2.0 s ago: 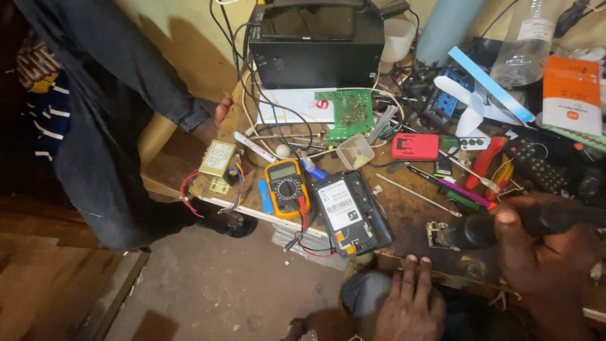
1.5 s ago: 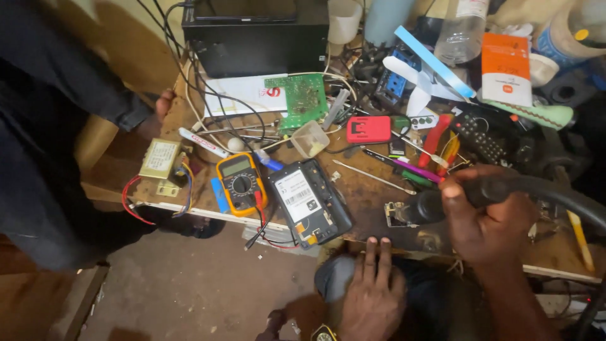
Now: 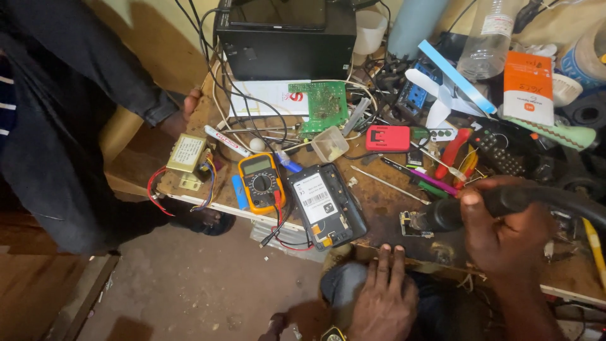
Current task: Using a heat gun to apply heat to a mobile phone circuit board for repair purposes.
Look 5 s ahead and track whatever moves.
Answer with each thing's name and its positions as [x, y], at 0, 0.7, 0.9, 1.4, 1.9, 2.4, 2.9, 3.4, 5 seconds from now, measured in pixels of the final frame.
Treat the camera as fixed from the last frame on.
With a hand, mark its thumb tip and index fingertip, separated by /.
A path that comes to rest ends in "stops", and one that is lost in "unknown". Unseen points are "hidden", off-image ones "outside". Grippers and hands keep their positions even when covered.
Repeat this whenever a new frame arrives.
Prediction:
left hand: [412, 288]/[406, 283] [415, 285]/[413, 267] [414, 285]/[411, 269] [415, 297]/[413, 268] [425, 289]/[416, 270] [421, 292]/[429, 277] [429, 314]/[430, 304] [429, 290]/[430, 278] [429, 328]/[419, 308]
right hand: [470, 195]/[474, 189] [468, 194]/[468, 192] [468, 193]/[468, 193] [468, 194]/[469, 192] [470, 195]/[469, 195] [473, 196]/[472, 198] [468, 198]/[475, 192] [484, 193]/[486, 188] [484, 196]/[488, 191]

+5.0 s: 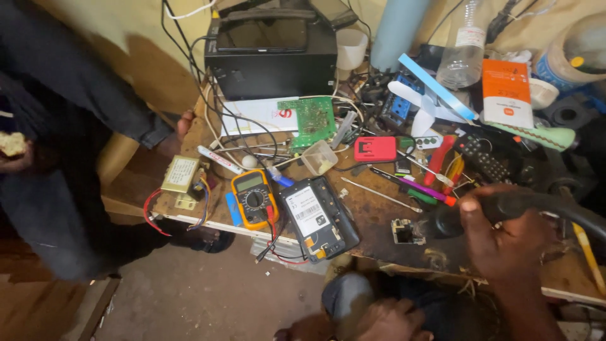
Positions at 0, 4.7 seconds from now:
black heat gun with hose: [472, 213] [459, 217]
left hand: [431, 337]/[420, 317] [420, 313]/[423, 300]
right hand: [467, 203]/[472, 198] [456, 203]/[455, 201]

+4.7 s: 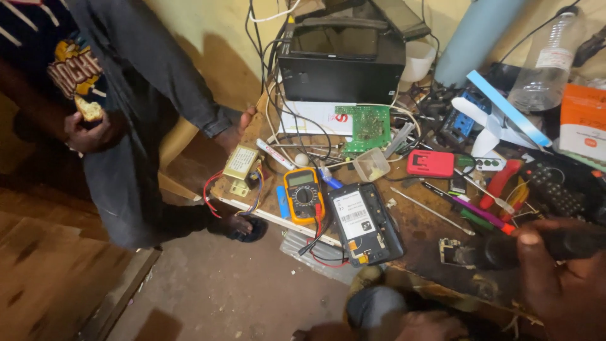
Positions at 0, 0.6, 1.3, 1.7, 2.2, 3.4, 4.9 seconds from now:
black heat gun with hose: [530, 247] [530, 247] [529, 246] [553, 246] [559, 245] [555, 249] [520, 241]
left hand: outside/[465, 331] outside/[468, 339] outside/[469, 339] outside/[471, 337] outside outside/[470, 340] outside/[464, 340]
right hand: [529, 233]/[527, 230] [526, 235]/[531, 228] [523, 234]/[531, 226] [544, 235]/[554, 231] [551, 233]/[559, 229] [549, 233]/[553, 232] [513, 230]/[522, 221]

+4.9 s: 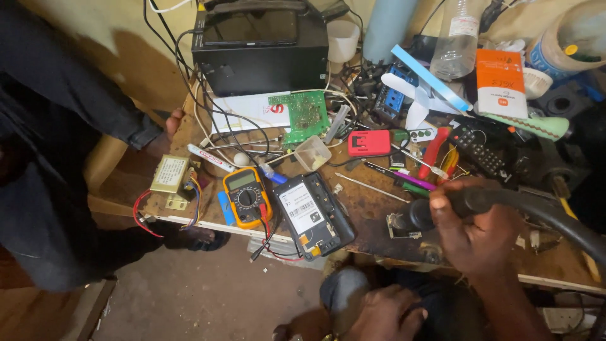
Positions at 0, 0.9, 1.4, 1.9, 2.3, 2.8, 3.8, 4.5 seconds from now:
left hand: [423, 312]/[418, 306] [423, 310]/[420, 300] [424, 310]/[419, 297] [422, 313]/[421, 302] [423, 311]/[420, 301] [423, 312]/[419, 301] [420, 311]/[416, 300] [415, 305]/[411, 267]

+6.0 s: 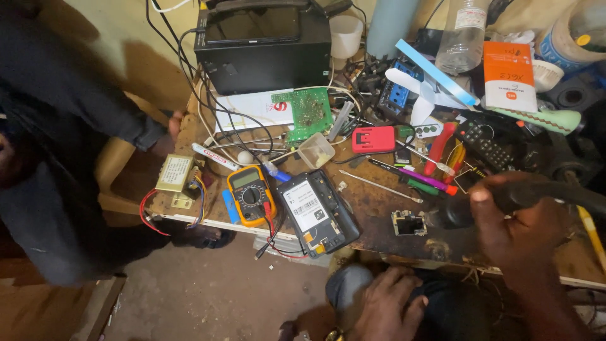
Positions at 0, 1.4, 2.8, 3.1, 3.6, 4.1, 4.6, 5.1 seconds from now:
black heat gun with hose: [485, 203] [451, 207] [486, 200] [488, 204] [481, 207] [466, 209] [457, 207] [456, 207]
right hand: [478, 192]/[485, 187] [443, 198]/[450, 189] [480, 186]/[485, 185] [481, 190]/[481, 190] [474, 193]/[480, 191] [459, 197]/[461, 192] [450, 195]/[448, 194] [449, 195]/[450, 190]

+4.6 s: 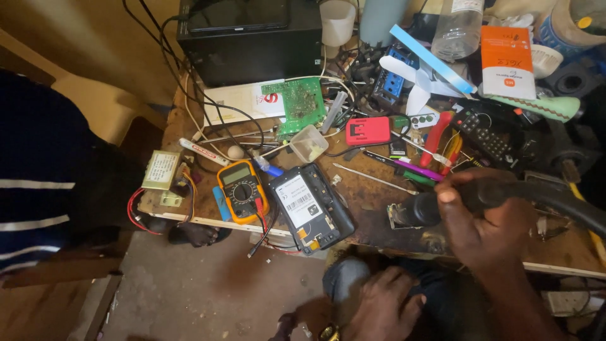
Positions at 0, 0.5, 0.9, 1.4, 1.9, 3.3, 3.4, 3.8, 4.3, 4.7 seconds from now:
black heat gun with hose: [454, 202] [453, 201] [454, 200] [455, 201] [458, 200] [484, 190] [481, 190] [477, 196] [481, 199] [467, 200]
right hand: [446, 189]/[443, 188] [445, 189]/[446, 184] [446, 189]/[448, 184] [449, 189]/[451, 182] [452, 187]/[452, 181] [478, 178]/[484, 172] [472, 180]/[482, 172] [469, 185]/[472, 180] [475, 186]/[485, 180] [461, 187]/[464, 179]

